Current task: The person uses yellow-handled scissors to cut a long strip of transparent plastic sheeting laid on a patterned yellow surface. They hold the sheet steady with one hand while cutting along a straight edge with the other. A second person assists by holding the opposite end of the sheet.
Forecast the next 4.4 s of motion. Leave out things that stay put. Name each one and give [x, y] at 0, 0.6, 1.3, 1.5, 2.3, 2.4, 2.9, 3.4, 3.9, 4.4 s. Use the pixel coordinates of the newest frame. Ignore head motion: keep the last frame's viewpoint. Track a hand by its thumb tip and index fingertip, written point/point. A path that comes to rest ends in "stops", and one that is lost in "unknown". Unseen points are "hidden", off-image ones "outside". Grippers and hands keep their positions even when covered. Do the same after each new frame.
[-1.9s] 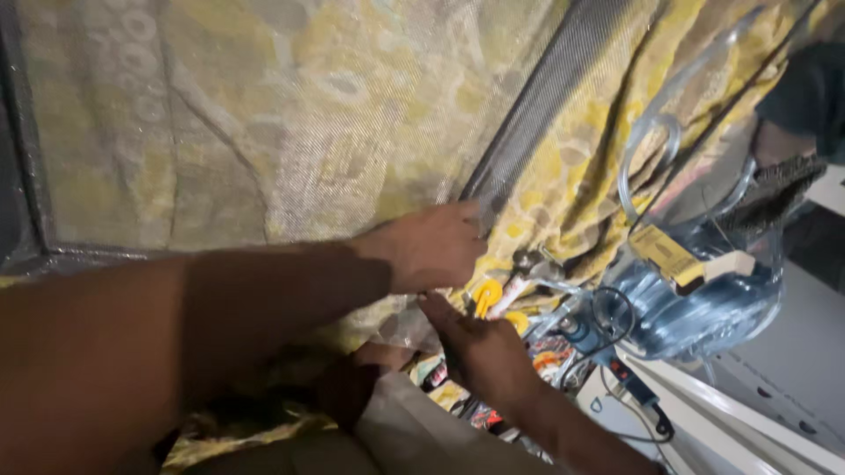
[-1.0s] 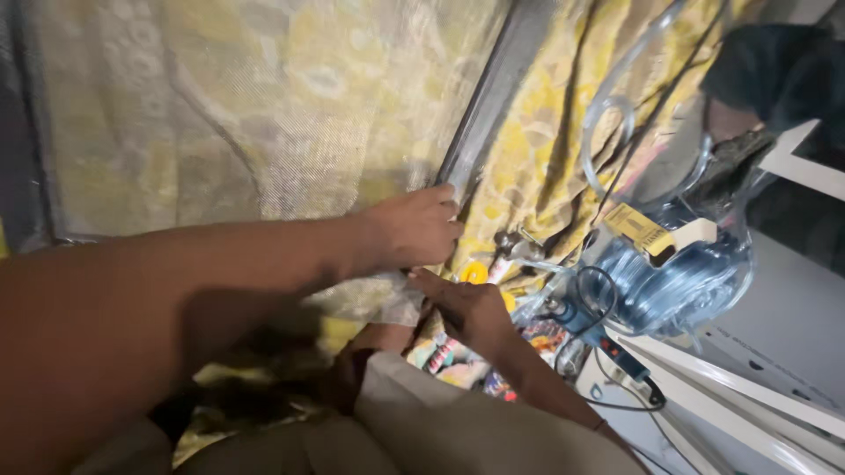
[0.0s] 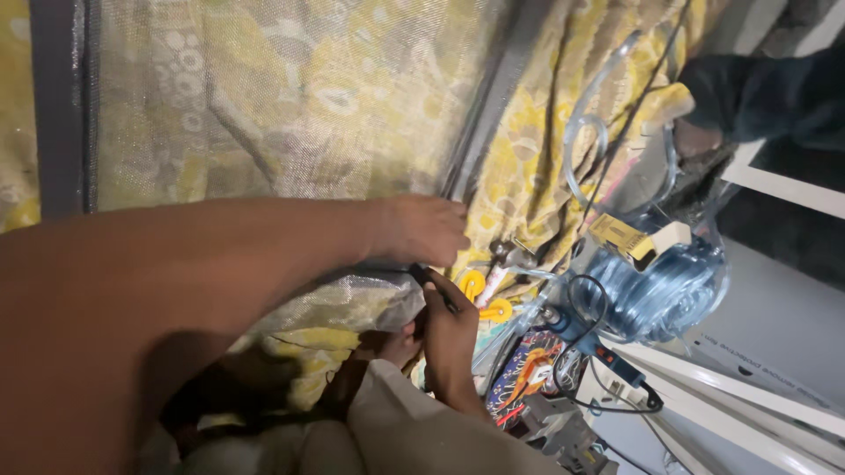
dark flat metal file: [434, 288] [436, 287] [439, 296] [447, 292] [433, 284] [431, 283] [514, 274] [527, 249] stops
black rubber spline cord: [479, 92] [479, 92] [479, 92] [479, 92] [479, 92] [479, 92] [479, 92] [479, 92] [526, 40] [484, 81]
left hand: [428, 252]/[428, 252] [429, 241]/[428, 242] [344, 235]/[348, 232] [358, 267]/[357, 263] [353, 283]/[370, 271] [349, 284]/[369, 272] [348, 279]/[352, 272] [406, 245]/[434, 229] [459, 190]/[460, 173] [418, 203]/[424, 198]
right hand: [429, 288]/[424, 275] [427, 269]/[419, 263] [445, 313]/[439, 291] [458, 317]/[449, 293] [444, 309]/[437, 286] [444, 308]/[436, 285] [524, 289]/[534, 275] outside [602, 374]/[616, 318] [493, 325]/[518, 319]

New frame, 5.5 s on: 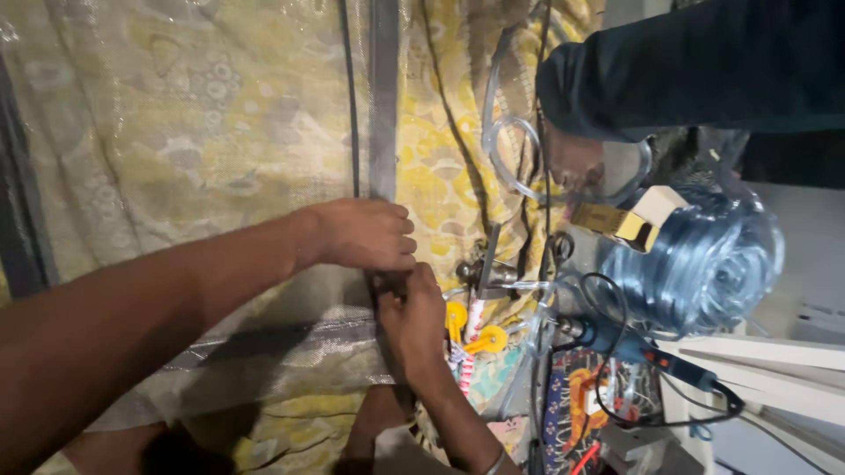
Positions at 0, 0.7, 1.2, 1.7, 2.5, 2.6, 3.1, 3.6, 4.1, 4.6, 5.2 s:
yellow double-wheel spline roller: [471, 334] [468, 329] [467, 329] [496, 326] [380, 291] [380, 284] [392, 200] [392, 237] [397, 219] [402, 203] [418, 218]
black rubber spline cord: [353, 112] [343, 131] [241, 120] [270, 107] [277, 64] [280, 67] [286, 26] stops
left hand: [385, 258]/[387, 256] [325, 237]/[353, 240] [290, 290]/[309, 292] [285, 287]/[293, 284] [277, 283]/[287, 281] [276, 275]/[286, 274] [233, 173]/[238, 171] outside outside outside outside
right hand: [384, 285]/[401, 277] [443, 322]/[456, 321] [462, 364]/[505, 341] [488, 363]/[517, 338] [359, 301]/[381, 309] [362, 295]/[384, 303] [364, 227]/[387, 249] [377, 251]/[404, 244] [384, 241]/[427, 224] [390, 224]/[422, 225] [405, 236]/[426, 238]

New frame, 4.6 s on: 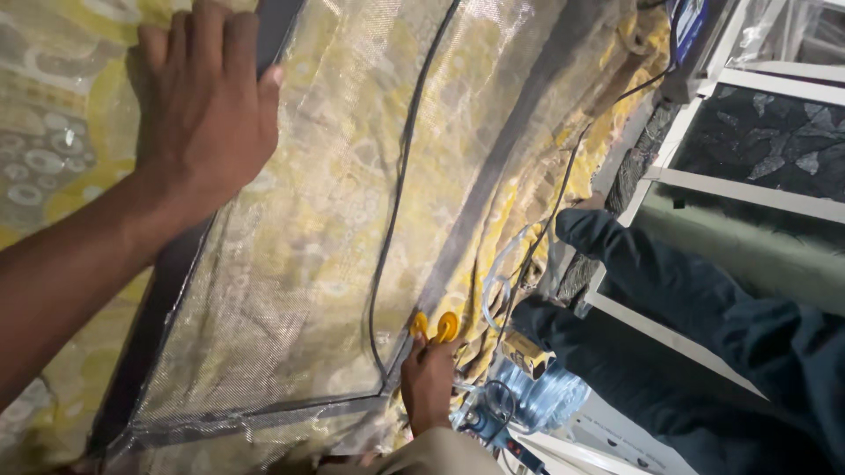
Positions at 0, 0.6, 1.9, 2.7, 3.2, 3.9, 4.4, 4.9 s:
yellow double-wheel spline roller: [433, 329] [432, 337] [427, 343] [467, 259] [489, 214] [520, 159] [566, 66] outside
left hand: [264, 92]/[235, 44] [265, 103]/[260, 53] [254, 97]/[239, 51] [258, 92]/[243, 51] outside outside outside outside
right hand: [419, 342]/[437, 346] [418, 348]/[427, 349] [414, 349]/[447, 344] [451, 275]/[476, 276] [470, 236]/[500, 237] [504, 174]/[540, 171] [551, 73]/[583, 84] outside

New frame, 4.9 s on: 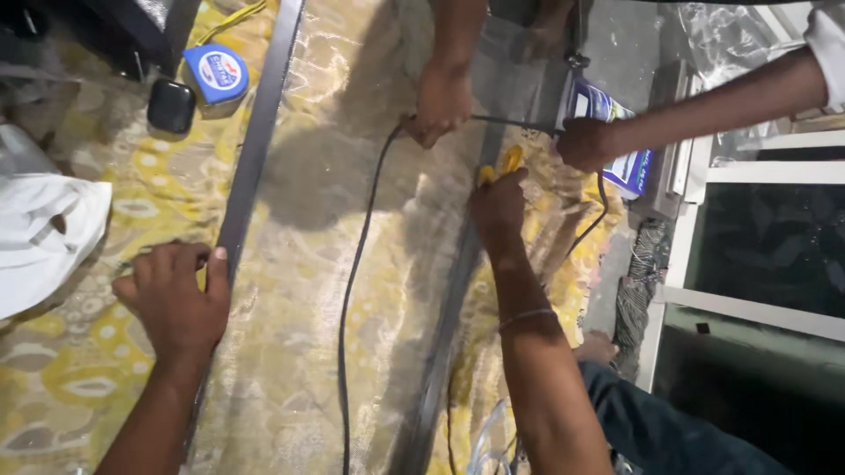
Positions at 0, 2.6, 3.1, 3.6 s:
yellow double-wheel spline roller: [500, 169] outside outside [434, 422]
right hand: [482, 181]/[518, 172] outside outside outside

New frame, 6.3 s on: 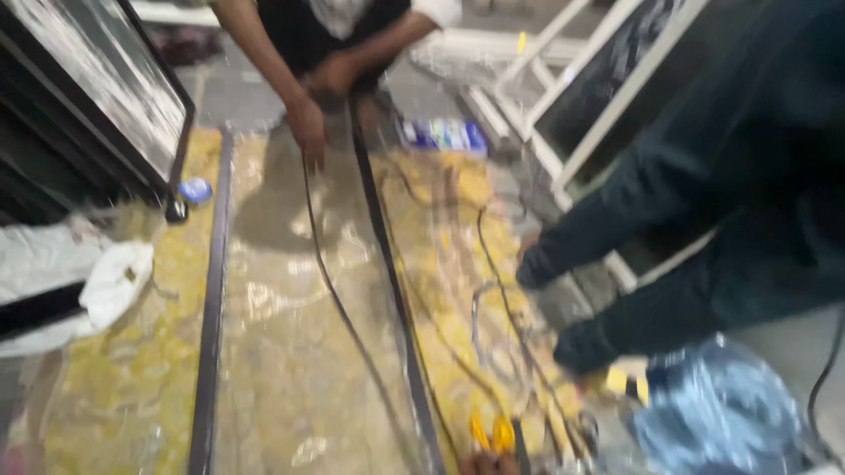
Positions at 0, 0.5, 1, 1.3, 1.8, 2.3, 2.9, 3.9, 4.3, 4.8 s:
yellow double-wheel spline roller: [491, 434] [480, 454] [555, 430] outside outside [467, 433] [457, 431] outside outside outside
black rubber spline cord: [326, 277] [351, 317] [353, 330] [367, 328] [361, 325] [397, 325] stops
right hand: [462, 422]/[470, 437] [469, 462]/[460, 465] [543, 439]/[526, 454] outside outside [435, 453]/[476, 436] [449, 452]/[474, 443] outside outside outside

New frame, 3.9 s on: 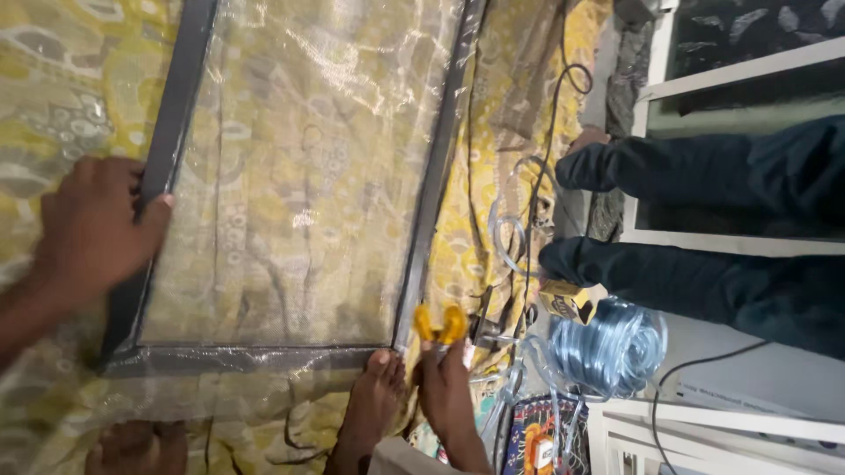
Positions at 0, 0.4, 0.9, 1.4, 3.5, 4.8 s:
yellow double-wheel spline roller: [440, 326] [415, 332] [412, 325] [422, 302] [421, 293] [427, 283]
left hand: [164, 208]/[138, 181] [222, 239]/[212, 226] [286, 199]/[277, 207] [313, 168]/[304, 175] unknown
right hand: [433, 343]/[440, 341] [404, 344]/[414, 336] [396, 321]/[403, 333] [401, 311]/[411, 322] [410, 306]/[424, 315] [418, 294]/[432, 298]

